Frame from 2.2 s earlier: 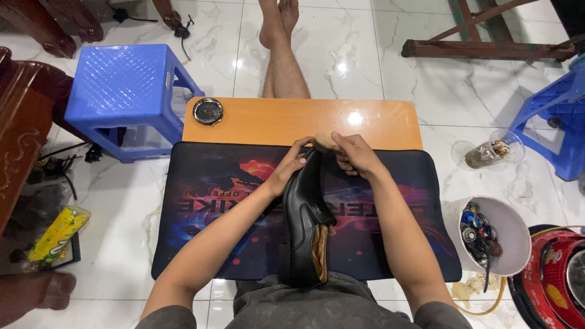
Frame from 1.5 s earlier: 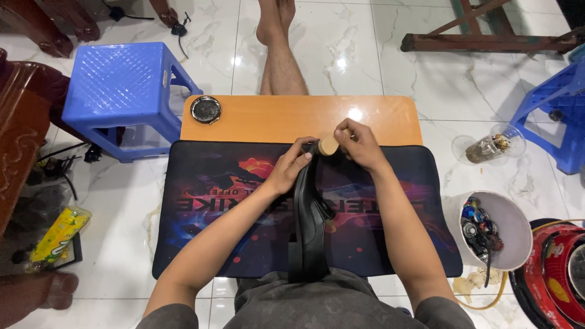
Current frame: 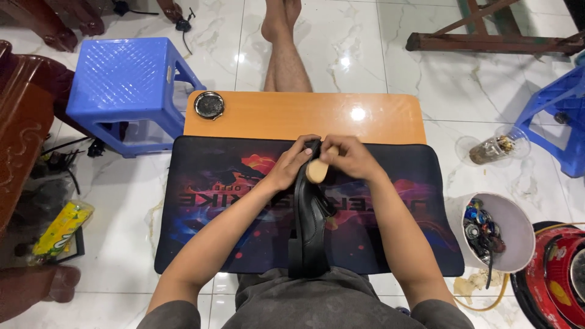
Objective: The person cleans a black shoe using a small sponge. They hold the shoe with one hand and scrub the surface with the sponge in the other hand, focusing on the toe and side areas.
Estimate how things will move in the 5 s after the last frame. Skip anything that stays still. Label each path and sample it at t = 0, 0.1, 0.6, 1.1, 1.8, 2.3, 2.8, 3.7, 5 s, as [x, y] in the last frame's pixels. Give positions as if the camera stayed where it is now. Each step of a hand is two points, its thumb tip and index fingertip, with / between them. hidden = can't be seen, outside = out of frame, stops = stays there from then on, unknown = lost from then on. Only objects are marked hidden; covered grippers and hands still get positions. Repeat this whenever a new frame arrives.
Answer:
small wooden shoe brush: [318, 170] [324, 149] [325, 148] [326, 152] [327, 150] [325, 147] [324, 154] [323, 154] [343, 143]
right hand: [320, 158]/[322, 154] [333, 137]/[332, 139] [331, 135]/[333, 142] [329, 139]/[331, 148] [333, 139]/[338, 137] [329, 135]/[333, 145] [328, 140]/[330, 146] [327, 141]/[331, 151] [357, 124]/[343, 144]

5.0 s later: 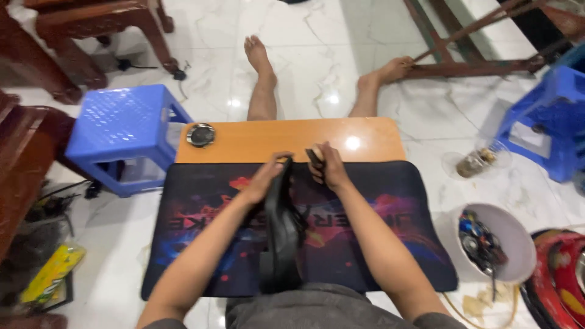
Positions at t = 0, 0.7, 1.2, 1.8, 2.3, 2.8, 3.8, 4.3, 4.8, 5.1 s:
black leather shoe: [282, 225] [276, 228] [272, 230] [277, 231] stops
small wooden shoe brush: [316, 159] [325, 151] [293, 169] [293, 167] [294, 168] [292, 169] [294, 166] [288, 173] [296, 162] [290, 166]
right hand: [327, 140]/[316, 160] [345, 136]/[325, 153] [296, 158]/[303, 167] [301, 154]/[300, 176] [302, 158]/[305, 172] [295, 161]/[304, 165] [297, 159]/[306, 167] [290, 165]/[299, 172] [300, 156]/[304, 145] [292, 161]/[297, 144]

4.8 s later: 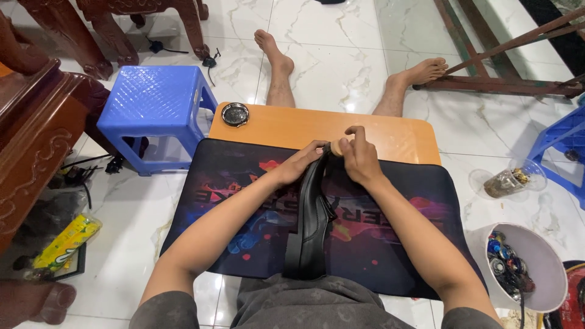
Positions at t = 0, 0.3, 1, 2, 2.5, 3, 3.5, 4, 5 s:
right hand: [342, 141]/[347, 133] [336, 144]/[341, 129] [341, 139]/[343, 153] [327, 161]/[325, 138] [336, 156]/[334, 134] [332, 168]/[327, 143] [339, 160]/[335, 137] [336, 161]/[328, 144] [337, 145]/[344, 174]

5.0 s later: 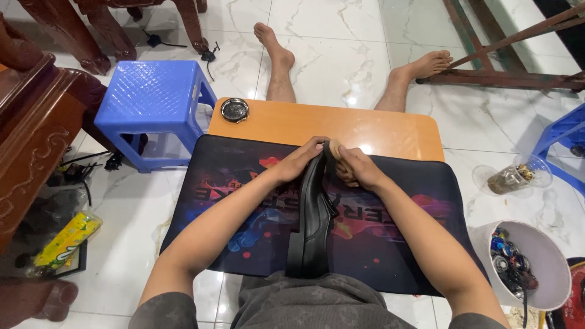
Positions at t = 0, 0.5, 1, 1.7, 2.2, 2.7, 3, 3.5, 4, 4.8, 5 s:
small wooden shoe brush: [335, 151] [329, 155] [334, 149] [328, 159] [331, 149] [332, 150] [329, 155] [328, 164] stops
blue plastic stool: [154, 111] [154, 111] [154, 111] [154, 111] [154, 111] [154, 111] [154, 111] [161, 105] [192, 62] [214, 84] [200, 78]
left hand: [317, 143]/[331, 139] [317, 144]/[330, 140] [317, 146]/[330, 139] [315, 144]/[332, 141] [315, 151]/[327, 137] [319, 153]/[324, 137] [295, 160]/[291, 150] [179, 109]/[133, 121] [231, 92]/[220, 102] [233, 90]/[220, 95] [234, 91]/[223, 92]
right hand: [339, 142]/[346, 171] [335, 152]/[340, 175] [341, 148]/[342, 171] [335, 159]/[336, 169] [339, 146]/[347, 172] [340, 147]/[346, 172] [336, 148]/[344, 173] [331, 160]/[343, 182] [328, 168]/[332, 181] [331, 163]/[336, 178] [335, 161]/[339, 178]

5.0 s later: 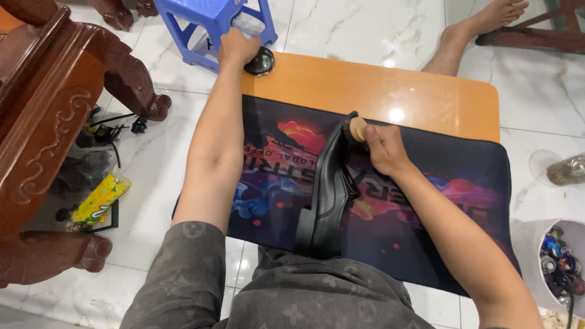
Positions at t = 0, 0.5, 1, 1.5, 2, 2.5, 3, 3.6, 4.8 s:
black leather shoe: [330, 187] [330, 187] [330, 182] [325, 185] [324, 184] [319, 182] [319, 181] [308, 172] [308, 176]
small wooden shoe brush: [357, 130] [360, 132] [365, 108] [353, 121] [347, 128] [342, 131] [342, 130] [362, 116] [342, 146]
left hand: [257, 40]/[245, 41] [266, 31]/[246, 20] [335, 94]/[358, 94] [342, 102]/[362, 94] [345, 107]/[361, 95] [343, 107]/[359, 100] [331, 104]/[344, 108] [339, 91]/[350, 102] [344, 105]/[349, 107]
right hand: [368, 127]/[371, 148] [371, 130]/[372, 151] [371, 109]/[371, 130] [348, 130]/[356, 127] [346, 137]/[351, 138] [340, 135]/[344, 140] [340, 141]/[348, 132] [361, 127]/[373, 129] [339, 156]/[355, 155]

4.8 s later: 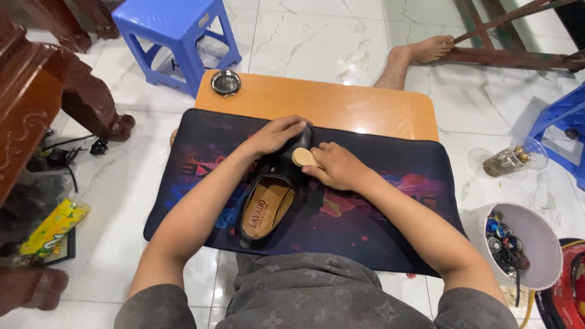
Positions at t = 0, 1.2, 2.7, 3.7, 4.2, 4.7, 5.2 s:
black leather shoe: [275, 187] [273, 186] [272, 186] [272, 186] [289, 159] [296, 141] [299, 147]
small wooden shoe brush: [304, 158] [306, 156] [301, 150] [315, 148] [338, 120] [300, 157] [301, 169]
left hand: [303, 122]/[309, 124] [305, 127]/[309, 124] [296, 111]/[311, 123] [295, 165]/[300, 123] [285, 138]/[309, 119] [277, 140]/[299, 120] [285, 146]/[293, 144]
right hand: [302, 168]/[317, 166] [305, 162]/[319, 166] [309, 160]/[298, 141] [319, 157]/[305, 136] [342, 128]/[340, 108] [313, 168]/[301, 148] [303, 177]/[290, 153]

